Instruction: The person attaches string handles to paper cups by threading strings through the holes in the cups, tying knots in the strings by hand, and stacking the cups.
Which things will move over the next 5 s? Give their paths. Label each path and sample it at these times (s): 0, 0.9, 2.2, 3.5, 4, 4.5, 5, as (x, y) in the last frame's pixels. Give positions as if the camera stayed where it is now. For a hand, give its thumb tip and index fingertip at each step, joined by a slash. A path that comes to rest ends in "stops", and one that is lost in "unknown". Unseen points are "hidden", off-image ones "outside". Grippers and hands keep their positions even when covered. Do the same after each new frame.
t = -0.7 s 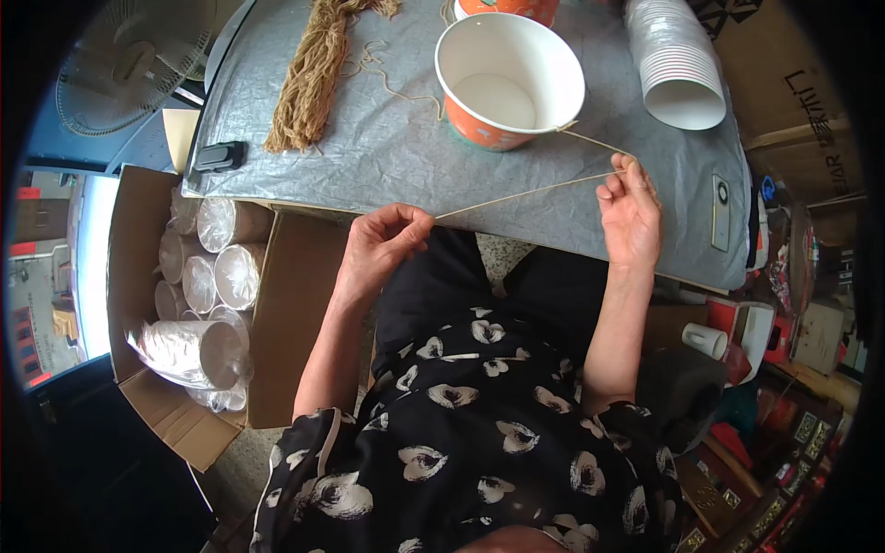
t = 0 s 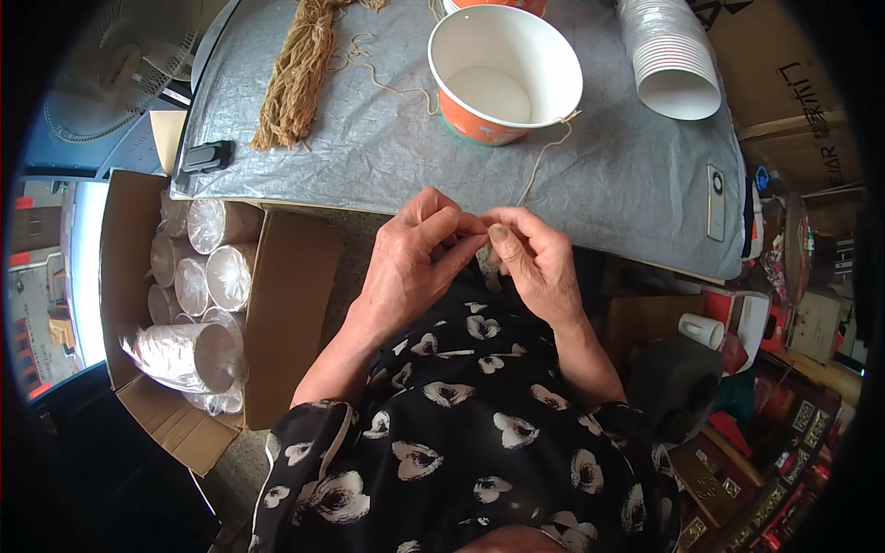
orange paper cup with white interior: (503, 76) (503, 76) (498, 135) (517, 100) stops
tan twine string: (531, 184) (556, 190) (524, 125) (548, 104) (548, 101) (544, 121) (534, 121)
left hand: (477, 240)/(474, 230) (441, 172)/(443, 141) (412, 189)/(426, 170) (463, 174)/(475, 159) (489, 167)/(506, 166) (494, 169)/(510, 165) (501, 169)/(511, 164)
right hand: (490, 233)/(482, 223) (601, 170)/(595, 171) (479, 179)/(487, 186) (505, 152)/(501, 156) (516, 152)/(509, 151) (555, 179)/(551, 170) (518, 179)/(502, 177)

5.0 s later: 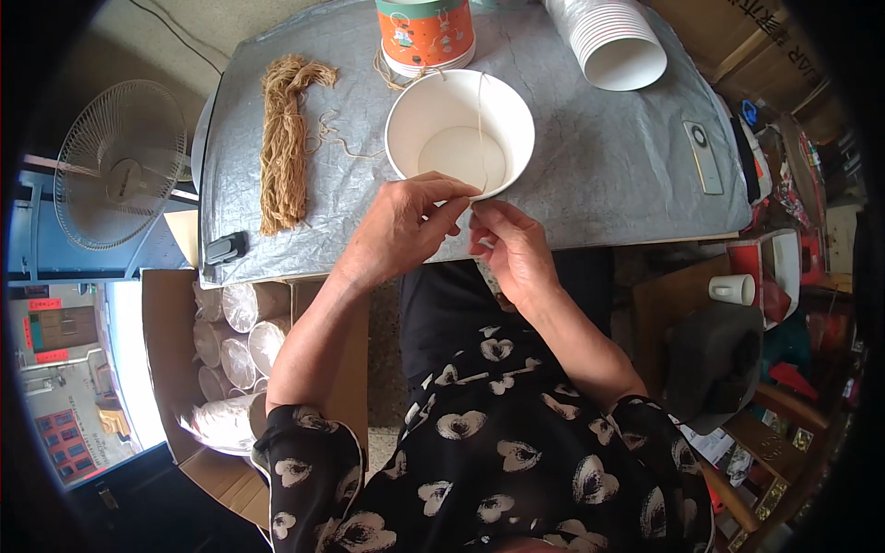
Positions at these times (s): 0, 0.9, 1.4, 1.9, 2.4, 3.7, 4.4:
orange paper cup with white interior: (459, 135) (439, 143) stops
tan twine string: (483, 149) (465, 185) (478, 136) (477, 157) (474, 141) (462, 162) (465, 172)
left hand: (463, 204)/(474, 196) (449, 149)/(465, 158) (478, 142)/(502, 164) (465, 167)/(486, 190) (460, 153)/(463, 155) (443, 163)/(441, 159) (446, 174)/(455, 173)
right hand: (487, 206)/(474, 208) (512, 175)/(514, 172) (509, 160)/(509, 152) (491, 143)/(498, 152) (486, 129)/(485, 137) (483, 174)/(479, 157) (472, 183)/(473, 172)

